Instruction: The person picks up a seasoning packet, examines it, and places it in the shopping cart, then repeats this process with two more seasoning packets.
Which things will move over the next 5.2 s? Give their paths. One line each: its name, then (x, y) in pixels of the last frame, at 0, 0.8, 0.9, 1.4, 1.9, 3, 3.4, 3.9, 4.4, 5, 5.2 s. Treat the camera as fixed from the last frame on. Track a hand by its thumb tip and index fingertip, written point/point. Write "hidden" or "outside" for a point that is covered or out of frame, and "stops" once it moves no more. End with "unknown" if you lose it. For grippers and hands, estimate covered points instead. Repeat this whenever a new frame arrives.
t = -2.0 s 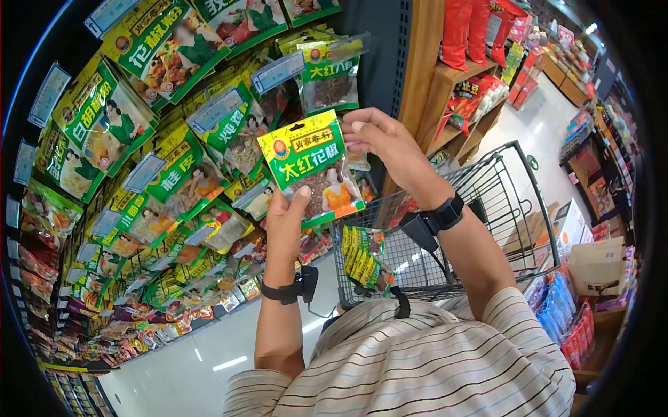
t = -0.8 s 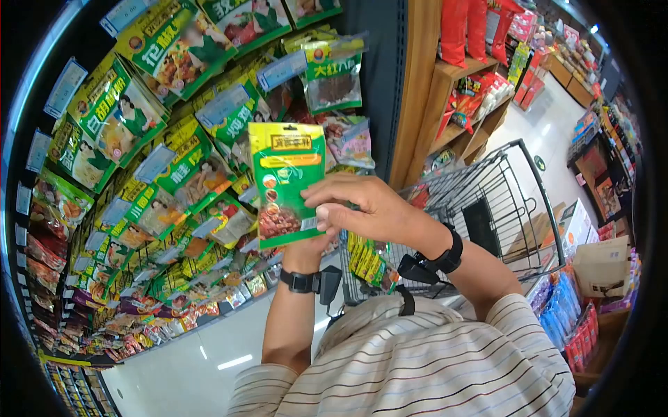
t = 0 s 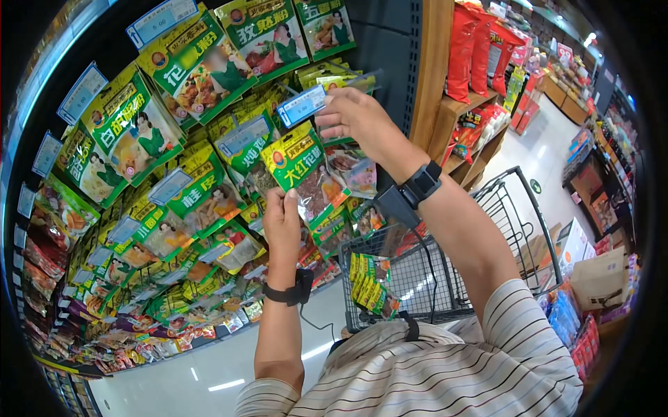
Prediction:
green and yellow peppercorn packet: (304, 173) (307, 139) (306, 139) (298, 134) (294, 135) (295, 126) stops
green and yellow peppercorn packet: hidden hidden hidden hidden hidden (385, 293) (384, 294) (390, 290) (418, 241) (406, 220) (400, 220)
blue and white price tag holder: (302, 106) (298, 89) (299, 88) (303, 105) stops
left hand: (292, 192)/(292, 197) (294, 153)/(296, 160) (292, 151)/(293, 158) (292, 157)/(282, 149) (287, 167)/(267, 155) (378, 276)/(373, 276) (378, 295)/(370, 292) (387, 294)/(382, 293) (398, 243)/(397, 239) (372, 233)/(377, 229) (369, 233)/(373, 231)
right hand: (330, 97)/(324, 97) (329, 68)/(318, 71) (330, 71)/(320, 72) (323, 108)/(312, 103) (295, 116)/(286, 107) (445, 235)/(437, 236) (457, 253)/(449, 254) (452, 254)/(445, 256) (429, 248)/(423, 240) (424, 220)/(423, 226) (419, 220)/(418, 225)

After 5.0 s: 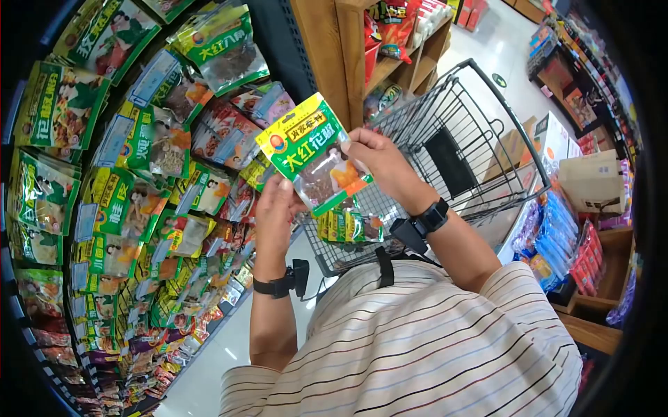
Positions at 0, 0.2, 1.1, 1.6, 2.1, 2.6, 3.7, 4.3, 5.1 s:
green and yellow peppercorn packet: (314, 154) (303, 157) (294, 152) (230, 178) (218, 177) (221, 156) (175, 123) (171, 138) (167, 112)
blue and white price tag holder: (153, 78) (153, 78) (153, 78) (153, 78) (153, 78) (153, 78) (154, 80) (138, 86) (122, 79)
left hand: (283, 180)/(294, 171) (279, 182)/(288, 176) (269, 176)/(277, 168) (242, 168)/(281, 143) (235, 165)/(272, 138) (211, 162)/(228, 157) (177, 140)/(175, 135) (173, 140)/(168, 127) (163, 109)/(163, 102)
right hand: (344, 145)/(346, 153) (335, 147)/(337, 154) (326, 151)/(321, 151) (424, 311)/(385, 338) unknown

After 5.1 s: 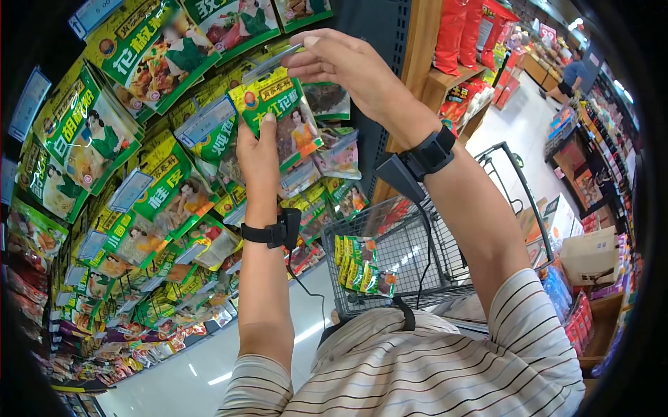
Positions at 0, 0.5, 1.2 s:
blue and white price tag holder: (271, 63) (286, 77) hidden
left hand: (268, 114)/(264, 107) (256, 102)/(244, 105) (372, 249)/(363, 248)
right hand: (311, 40)/(294, 42) (336, 70)/(318, 62) (421, 216)/(413, 218)

